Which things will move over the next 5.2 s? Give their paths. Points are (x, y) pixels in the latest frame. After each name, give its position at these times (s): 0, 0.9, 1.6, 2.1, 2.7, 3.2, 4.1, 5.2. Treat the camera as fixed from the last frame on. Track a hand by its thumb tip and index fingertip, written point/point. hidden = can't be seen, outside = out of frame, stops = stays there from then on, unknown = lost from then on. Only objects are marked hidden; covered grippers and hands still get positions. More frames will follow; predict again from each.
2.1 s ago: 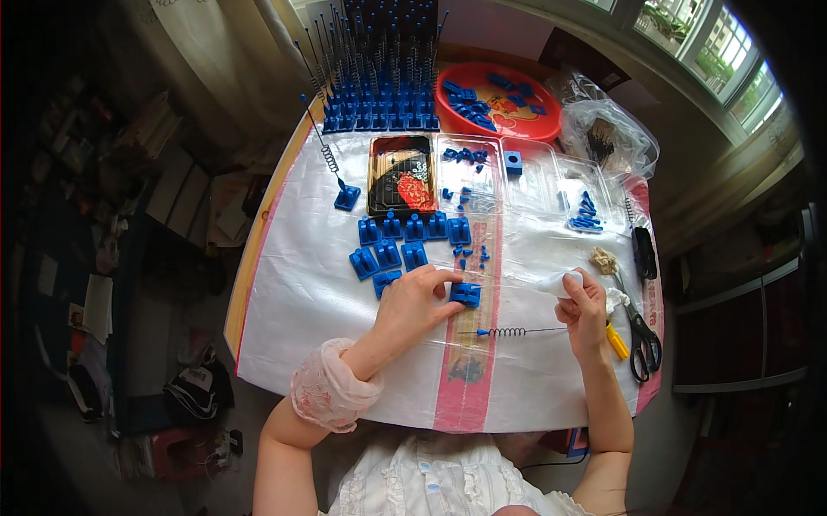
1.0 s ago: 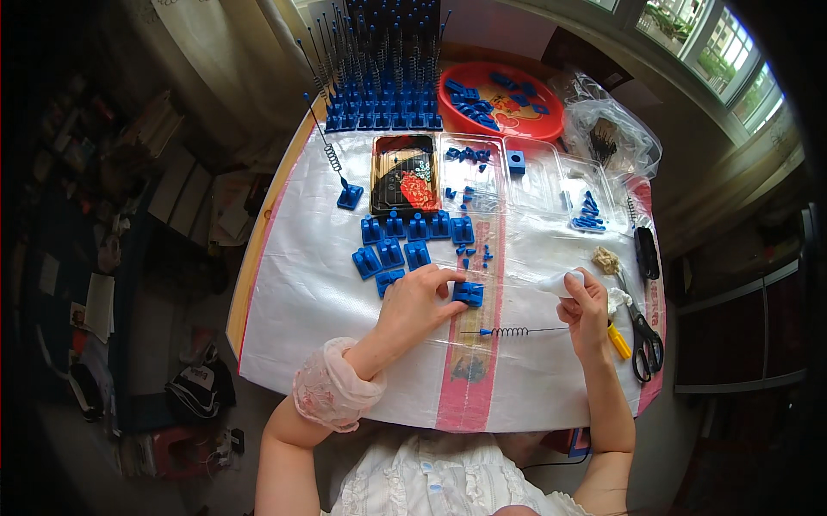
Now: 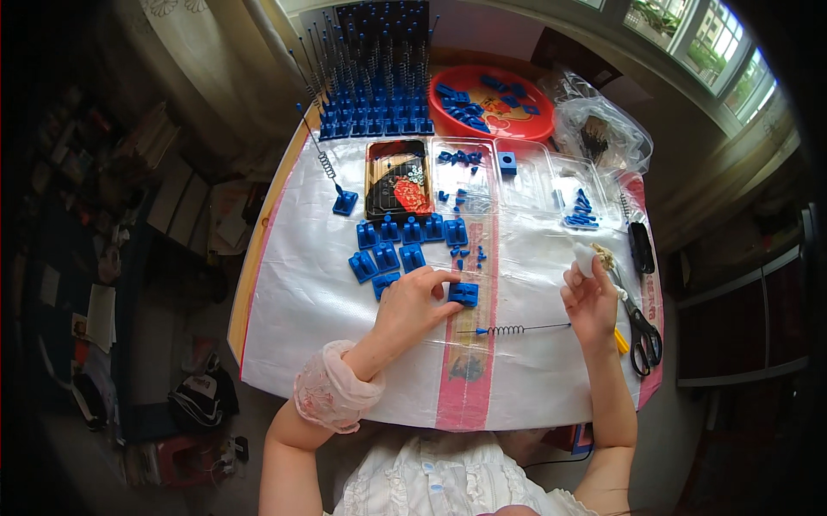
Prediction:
small white glue bottle: (584, 259) (620, 246) (565, 259) (553, 267) (549, 269) (549, 269) hidden hidden
black coiled wire antenna with blue tips: (522, 329) (522, 329) (522, 329) (522, 331) (549, 327) (556, 294) (560, 272) (527, 257)
left hand: (457, 307)/(457, 281) (458, 306)/(455, 277) (477, 337)/(477, 323) (473, 335)/(475, 327) (492, 343)/(498, 332) (502, 330)/(506, 320) (488, 316)/(483, 285) (460, 306)/(458, 282)
right hand: (598, 257)/(584, 255) (614, 250)/(611, 236) (552, 270)/(556, 261) (542, 278)/(555, 256) (651, 353)/(642, 344) (513, 326)/(508, 309) (515, 298)/(511, 282) (487, 280)/(481, 266)

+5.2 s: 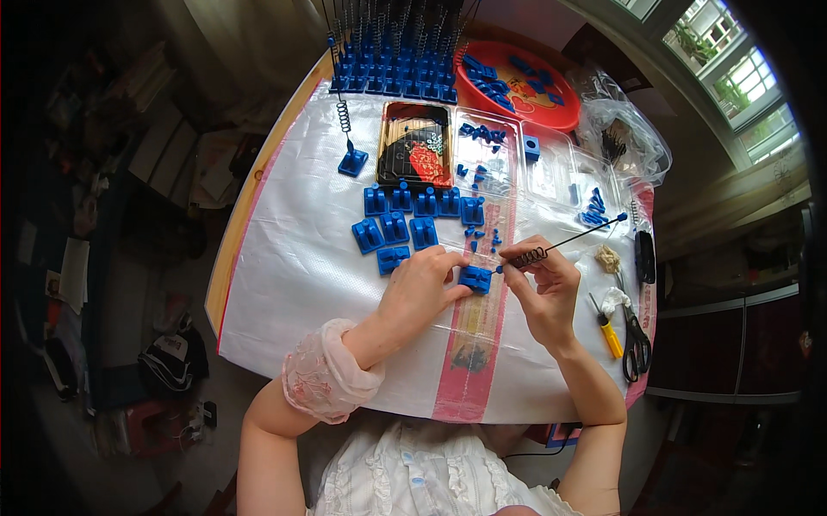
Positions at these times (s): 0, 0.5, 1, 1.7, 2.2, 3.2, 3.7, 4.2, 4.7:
black coiled wire antenna with blue tips: (548, 250) (545, 250) (543, 249) (530, 253) (528, 252) (526, 255) (526, 248) (522, 246) (517, 245)
right hand: (505, 268)/(503, 253) (504, 269)/(501, 252) (503, 268)/(499, 251) (496, 273)/(492, 256) stops

